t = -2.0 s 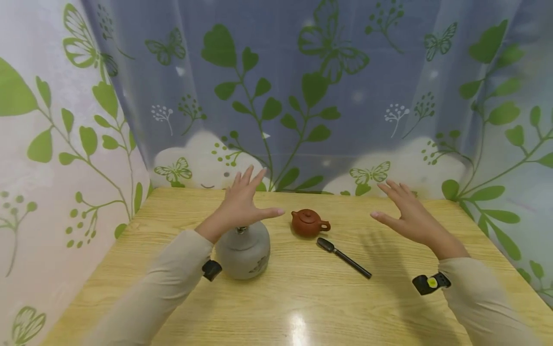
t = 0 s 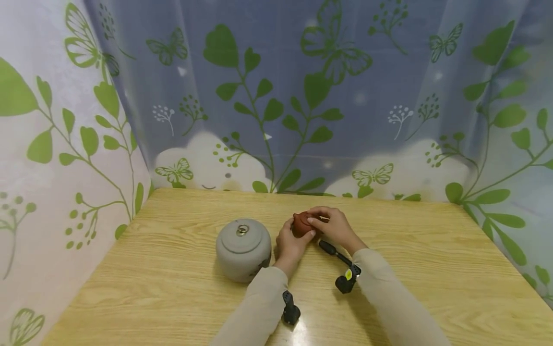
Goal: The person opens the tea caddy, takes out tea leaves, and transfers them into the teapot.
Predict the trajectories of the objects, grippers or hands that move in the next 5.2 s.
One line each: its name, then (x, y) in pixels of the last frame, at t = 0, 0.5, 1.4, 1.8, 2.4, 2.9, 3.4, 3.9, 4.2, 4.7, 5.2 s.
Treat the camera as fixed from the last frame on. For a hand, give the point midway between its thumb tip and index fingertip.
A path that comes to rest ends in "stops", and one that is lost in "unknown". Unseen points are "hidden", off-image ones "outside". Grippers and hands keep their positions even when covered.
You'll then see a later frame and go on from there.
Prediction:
small red clay teapot lid: (307, 219) (307, 219) (331, 215) (347, 224) (349, 230) stops
left hand: (302, 221) (302, 221) (302, 221) (302, 221) (302, 221) (302, 221) (302, 212) (287, 177) (260, 176) (229, 207) (234, 235)
right hand: (306, 214) (306, 214) (328, 210) (344, 218) (346, 222) (346, 223) (346, 216) (321, 206) (296, 206) (257, 219) (242, 228)

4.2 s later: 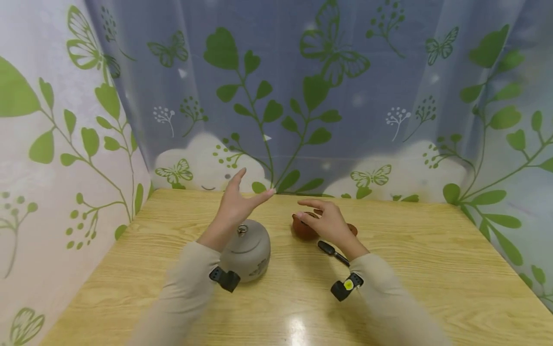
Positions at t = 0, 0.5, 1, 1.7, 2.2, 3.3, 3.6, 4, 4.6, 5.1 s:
gray tea caddy lid with metal ring: (244, 236) (244, 236) (244, 236) (240, 236) (240, 235) (285, 233) (298, 246) (300, 263) (298, 271) (298, 270)
left hand: (259, 177) (229, 208) (233, 235) stops
right hand: (296, 206) (257, 219) (241, 228) (237, 231) (238, 231) (280, 228) (293, 239) (295, 256) (292, 264) (293, 264)

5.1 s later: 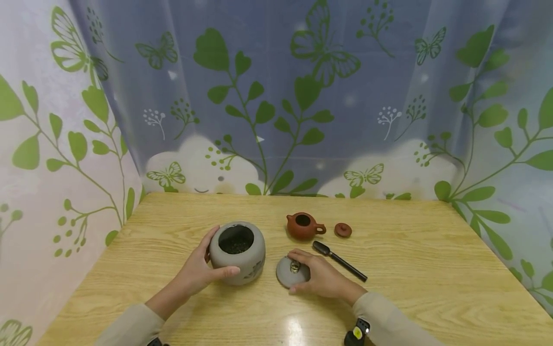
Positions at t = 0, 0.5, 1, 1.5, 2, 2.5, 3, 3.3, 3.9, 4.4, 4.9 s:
black tea scoop: (340, 259) (340, 259) (340, 259) (340, 259) (339, 259) (338, 259) (338, 258) (339, 253) (331, 241) (319, 237) (299, 225)
right hand: (288, 266) (291, 262) (314, 252) (340, 252) (339, 259) (339, 259) (340, 257) (341, 252) (333, 238) (325, 229) (310, 216)

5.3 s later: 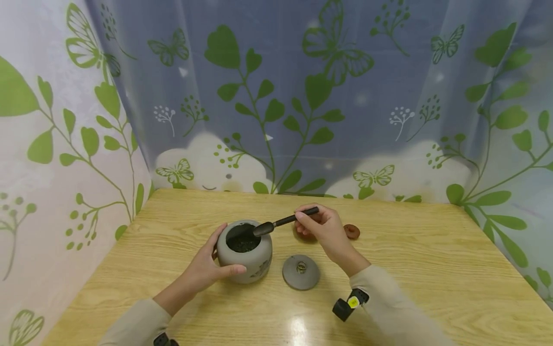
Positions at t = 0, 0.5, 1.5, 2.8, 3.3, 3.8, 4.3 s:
black tea scoop: (286, 220) (266, 224) (256, 230) (261, 234) (265, 230) (270, 226) (285, 219)
right hand: (296, 211) (271, 216) (254, 229) (266, 225) (272, 219) (280, 214) (296, 208)

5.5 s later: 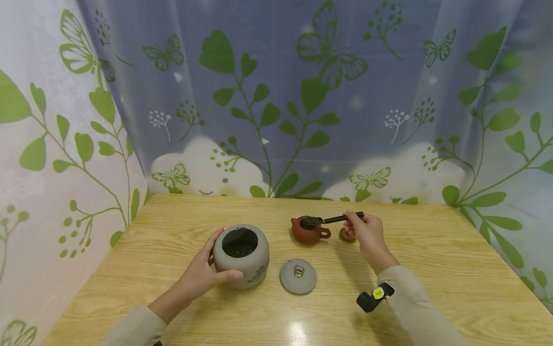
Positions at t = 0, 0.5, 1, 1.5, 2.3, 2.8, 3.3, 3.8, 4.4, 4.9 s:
black tea scoop: (333, 219) (333, 219) (331, 217) (330, 216) (330, 215) (326, 212) (303, 215) (270, 230) (261, 233) (256, 237)
right hand: (342, 210) (340, 212) (336, 209) (334, 207) (335, 206) (332, 205) (313, 206) (280, 218) (258, 225) (253, 231)

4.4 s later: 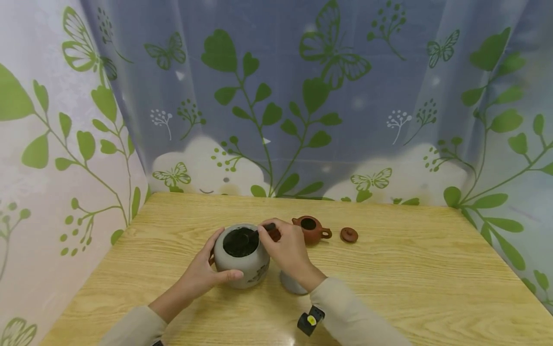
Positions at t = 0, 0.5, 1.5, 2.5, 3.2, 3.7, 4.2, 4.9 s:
black tea scoop: (262, 233) (257, 236) (258, 238) (259, 238) (269, 229) (301, 216) (330, 213) (333, 220)
right hand: (260, 225) (255, 231) (255, 236) (267, 227) (280, 218) (312, 208) (338, 207) (337, 212)

